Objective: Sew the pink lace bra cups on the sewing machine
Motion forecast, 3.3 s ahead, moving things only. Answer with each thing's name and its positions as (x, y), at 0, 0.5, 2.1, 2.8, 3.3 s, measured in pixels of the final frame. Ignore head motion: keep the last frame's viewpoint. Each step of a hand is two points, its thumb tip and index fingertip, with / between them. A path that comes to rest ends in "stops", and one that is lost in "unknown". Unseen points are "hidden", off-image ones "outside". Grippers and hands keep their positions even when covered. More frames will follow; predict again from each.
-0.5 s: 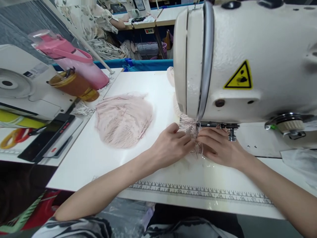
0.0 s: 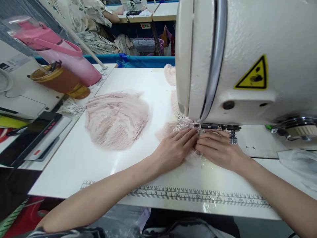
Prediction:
pink lace bra cup: (182, 135) (181, 131) (181, 129) (182, 128) (178, 124)
left hand: (189, 147)/(198, 136) (182, 148)/(197, 137) (193, 149)/(198, 133) (191, 147)/(199, 135) (185, 143)/(194, 135)

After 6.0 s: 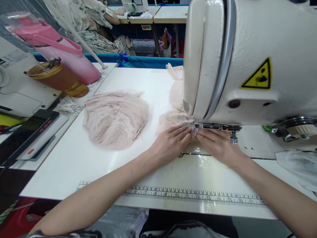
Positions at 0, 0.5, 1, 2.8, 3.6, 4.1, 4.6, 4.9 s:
left hand: (189, 139)/(190, 137) (185, 144)/(185, 147) (188, 145)/(180, 150) (190, 151)/(197, 133) (191, 150)/(200, 133) (190, 148)/(197, 140) (187, 143)/(192, 135) (187, 142)/(192, 133)

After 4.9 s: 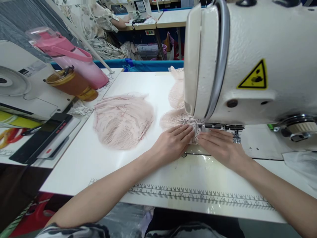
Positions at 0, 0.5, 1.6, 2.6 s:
right hand: (205, 142)/(198, 143) (208, 137)/(203, 136) (206, 138)/(202, 134) (203, 140)/(199, 134)

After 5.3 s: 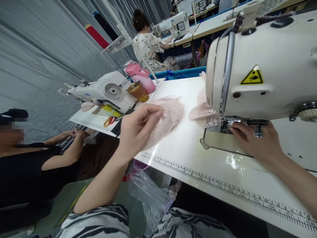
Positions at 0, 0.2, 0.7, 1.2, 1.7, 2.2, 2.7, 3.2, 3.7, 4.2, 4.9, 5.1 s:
pink lace bra cup: (158, 129) (207, 169) (216, 158) (210, 148) (208, 147) (208, 147) (208, 147) (205, 137) (211, 135) (208, 132) (207, 129) (207, 128)
left hand: (158, 112)/(159, 113) (207, 123)/(209, 126) (226, 147)/(230, 136) (216, 140)/(225, 130) (215, 139)/(225, 129) (216, 138)/(225, 128) (217, 138)/(226, 129) (197, 167)/(200, 168) (212, 142)/(215, 145) (213, 142)/(211, 146) (213, 143)/(215, 140) (214, 142)/(216, 140)

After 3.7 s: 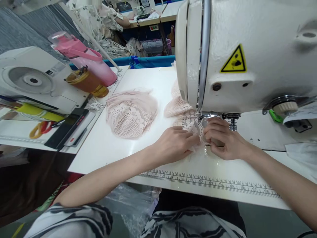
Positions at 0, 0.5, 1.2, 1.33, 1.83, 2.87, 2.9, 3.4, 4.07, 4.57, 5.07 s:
pink lace bra cup: (189, 134) (186, 130) (184, 127) (184, 126) (184, 125) (182, 122) (182, 122) (181, 119) (181, 116) (181, 113) (180, 113)
left hand: (191, 141)/(194, 143) (192, 140)/(190, 144) (192, 141)/(194, 137) (192, 140)/(194, 137) (194, 143)/(201, 132) (189, 137)/(193, 137) (188, 137)/(193, 136) (188, 135)/(195, 130) (192, 138)/(199, 126) (194, 137)/(200, 124) (188, 133)/(197, 127)
right hand: (213, 143)/(210, 145) (205, 144)/(200, 146) (203, 143)/(195, 144) (203, 142)/(195, 143) (206, 137)/(202, 138) (204, 137)/(196, 138) (204, 137)/(196, 138) (203, 134)/(197, 135) (210, 127)/(203, 130) (208, 128)/(204, 126) (207, 129)/(197, 130)

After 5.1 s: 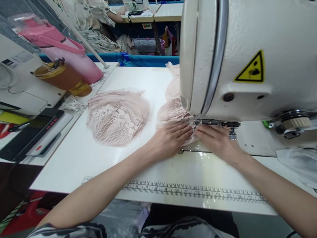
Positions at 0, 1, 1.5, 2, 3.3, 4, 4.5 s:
left hand: (184, 140)/(194, 132) (186, 141)/(194, 130) (186, 143)/(194, 130) (190, 142)/(194, 129) (187, 141)/(194, 131) (189, 139)/(188, 140) (190, 142)/(197, 133)

